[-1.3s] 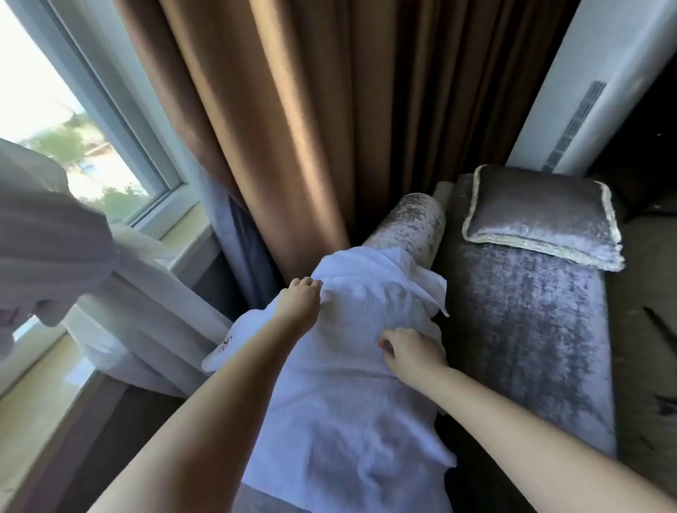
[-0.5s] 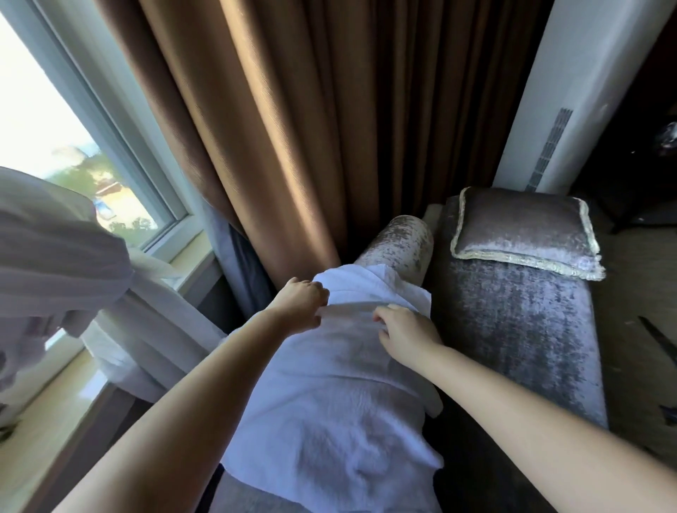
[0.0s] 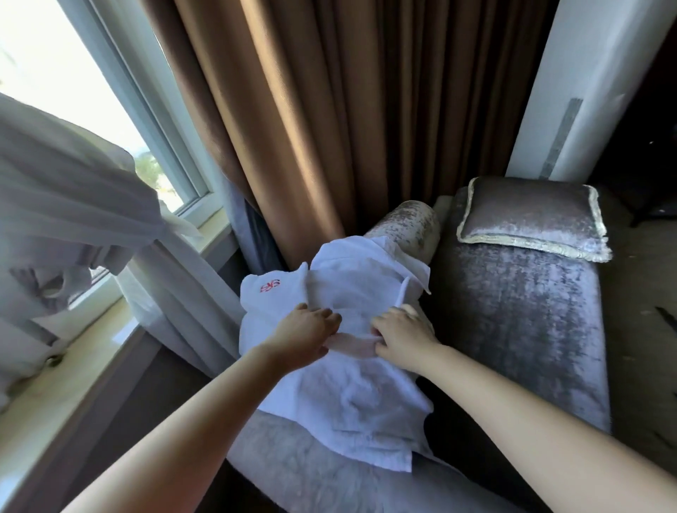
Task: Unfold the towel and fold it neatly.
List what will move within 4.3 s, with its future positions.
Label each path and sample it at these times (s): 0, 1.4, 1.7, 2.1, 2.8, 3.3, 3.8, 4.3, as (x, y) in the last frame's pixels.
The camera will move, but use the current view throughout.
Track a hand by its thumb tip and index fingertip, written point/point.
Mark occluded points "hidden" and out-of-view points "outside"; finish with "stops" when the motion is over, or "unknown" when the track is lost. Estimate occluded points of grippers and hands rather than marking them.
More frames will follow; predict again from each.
white towel with red flower logo: (336, 354) outside (336, 484) (335, 503) outside outside outside outside
left hand: (318, 347)/(326, 334) (347, 500)/(356, 483) (362, 476)/(362, 451) (300, 465)/(306, 444) (205, 449)/(199, 435) (174, 404)/(167, 389) (246, 366)/(238, 396) (193, 272)/(203, 251)
right hand: (378, 338)/(377, 335) outside (446, 512)/(423, 466) (462, 497)/(449, 494) outside outside outside outside

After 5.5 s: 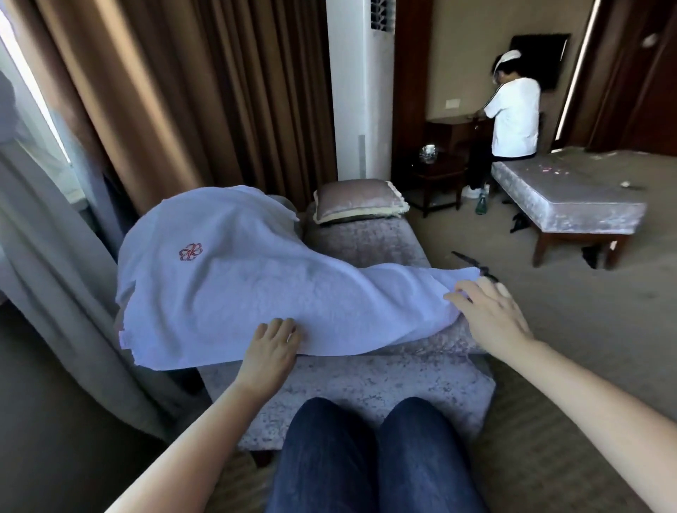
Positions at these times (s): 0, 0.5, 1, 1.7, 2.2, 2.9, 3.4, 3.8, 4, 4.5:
white towel with red flower logo: (280, 296) (294, 293) (303, 308) (303, 269) (307, 269) (311, 294) (308, 284) (308, 285) (306, 283) (286, 286)
left hand: (280, 353)/(290, 342) (306, 348)/(308, 346) (323, 356)/(308, 369) (318, 232)/(317, 234) (367, 293)/(358, 283) (356, 327)/(348, 321) (318, 268)/(316, 273) (327, 275)/(327, 261) (308, 270)/(304, 266) (145, 343)/(159, 324)
right hand: (486, 324)/(456, 300) (521, 331)/(508, 323) (515, 382)/(528, 384) (475, 240)/(465, 235) (462, 284)/(466, 281) (475, 339)/(472, 338) (474, 276)/(478, 279) (467, 272)/(463, 267) (424, 266)/(416, 266) (270, 316)/(259, 317)

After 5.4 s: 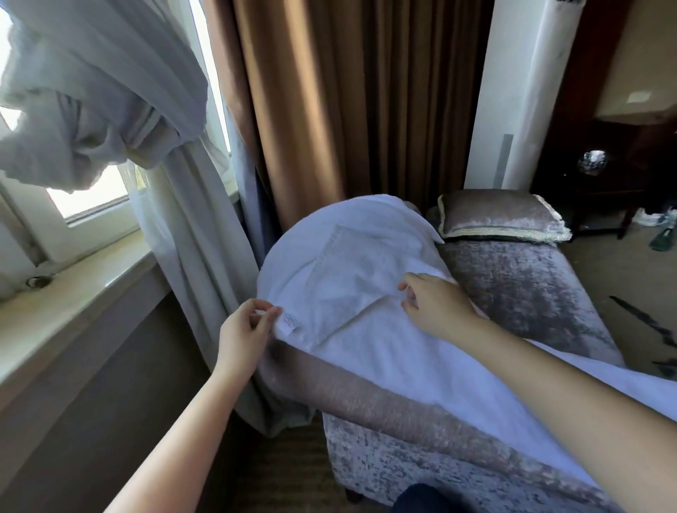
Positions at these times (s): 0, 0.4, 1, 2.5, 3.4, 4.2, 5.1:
white towel with red flower logo: (434, 344) (412, 342) (398, 338) (440, 365) (453, 360) (478, 378) (476, 390)
left hand: (279, 308)/(275, 312) (273, 307)/(282, 311) (276, 312)/(273, 323) (327, 230)/(344, 227) (311, 227)/(307, 215) (250, 338)/(274, 339) (442, 347)/(437, 344)
right hand: (401, 295)/(399, 286) (347, 272)/(358, 283) (316, 259)/(320, 257) (449, 310)/(445, 302) (466, 273)/(467, 273) (458, 413)/(442, 404) (516, 396)/(520, 405)

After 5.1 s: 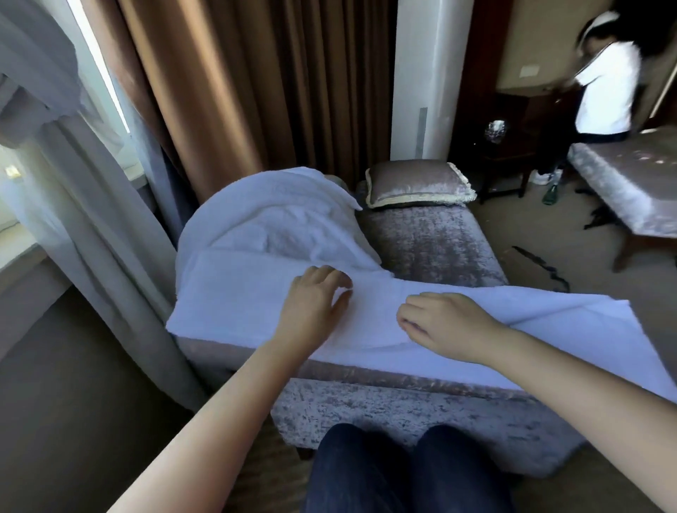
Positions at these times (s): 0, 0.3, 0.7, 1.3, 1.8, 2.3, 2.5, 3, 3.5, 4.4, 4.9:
white towel with red flower logo: (376, 323) (387, 320) (397, 322) (390, 324) (405, 322) (409, 325) (406, 325) (403, 325) (400, 326) (406, 327) (407, 325)
left hand: (345, 291)/(344, 290) (457, 330)/(445, 326) (448, 339)/(451, 337) (486, 378)/(469, 364) (524, 310)/(519, 308) (524, 312)/(524, 310) (522, 312)/(522, 310) (527, 311)/(521, 308) (528, 313)/(523, 309) stops
right hand: (405, 320)/(411, 329) (533, 325)/(508, 319) (597, 324)/(601, 320) (671, 394)/(652, 354) (652, 320)/(618, 313) (658, 336)/(656, 321) (662, 325)/(672, 318) outside/(676, 314) outside/(652, 324) (630, 311)/(626, 309) (642, 311)/(626, 307)

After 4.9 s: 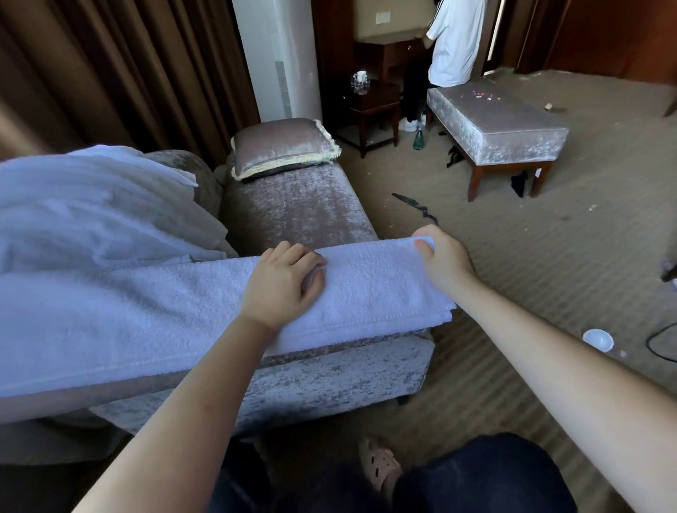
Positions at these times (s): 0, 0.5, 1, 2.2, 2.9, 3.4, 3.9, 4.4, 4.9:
white towel with red flower logo: (201, 312) (184, 315) (165, 315) (184, 314) (195, 309) (189, 308) (191, 316) (174, 316) (193, 312)
left hand: (319, 269)/(320, 265) (319, 271)/(320, 270) (256, 247)/(249, 259) (160, 249)/(162, 248) outside outside (129, 292)/(141, 286) (292, 274)/(295, 263) (318, 259)/(316, 254)
right hand: (420, 239)/(412, 238) (378, 248)/(369, 243) (385, 256)/(374, 250) (373, 230)/(364, 236) (106, 281)/(112, 264) (125, 275)/(128, 269) (260, 249)/(259, 249) (362, 250)/(361, 251) (425, 256)/(424, 235)

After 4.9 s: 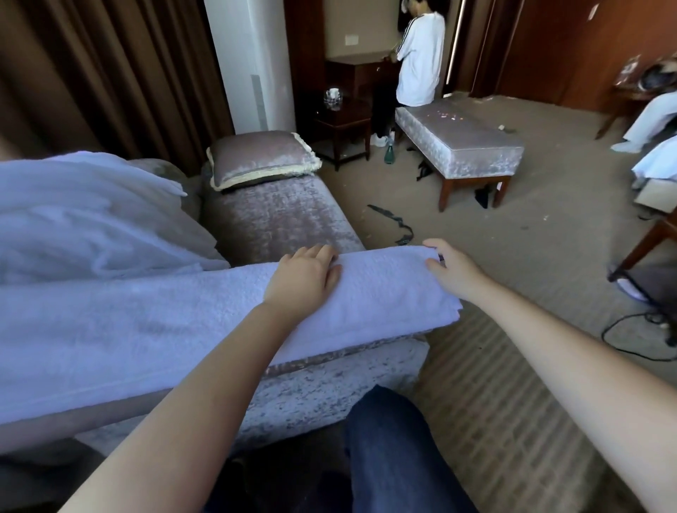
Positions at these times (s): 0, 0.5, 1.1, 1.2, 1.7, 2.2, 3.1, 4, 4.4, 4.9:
white towel with red flower logo: (206, 323) (212, 326) (203, 327) (181, 327) (127, 329) (122, 338) (151, 330) (219, 322) (224, 315) (233, 314)
left hand: (335, 264)/(330, 261) (334, 269)/(326, 263) (330, 260)/(336, 272) (306, 217)/(322, 238) (187, 252)/(188, 258) (144, 289)/(152, 298) (190, 273)/(183, 264) (303, 288)/(281, 268) (196, 300)/(183, 289) outside
right hand: (429, 259)/(425, 240) (427, 259)/(427, 267) (415, 226)/(411, 231) (360, 217)/(365, 223) (226, 318)/(245, 264) (296, 333)/(279, 284) (353, 309)/(314, 271) (327, 262)/(330, 236) (266, 271)/(262, 251) (135, 310)/(138, 295)

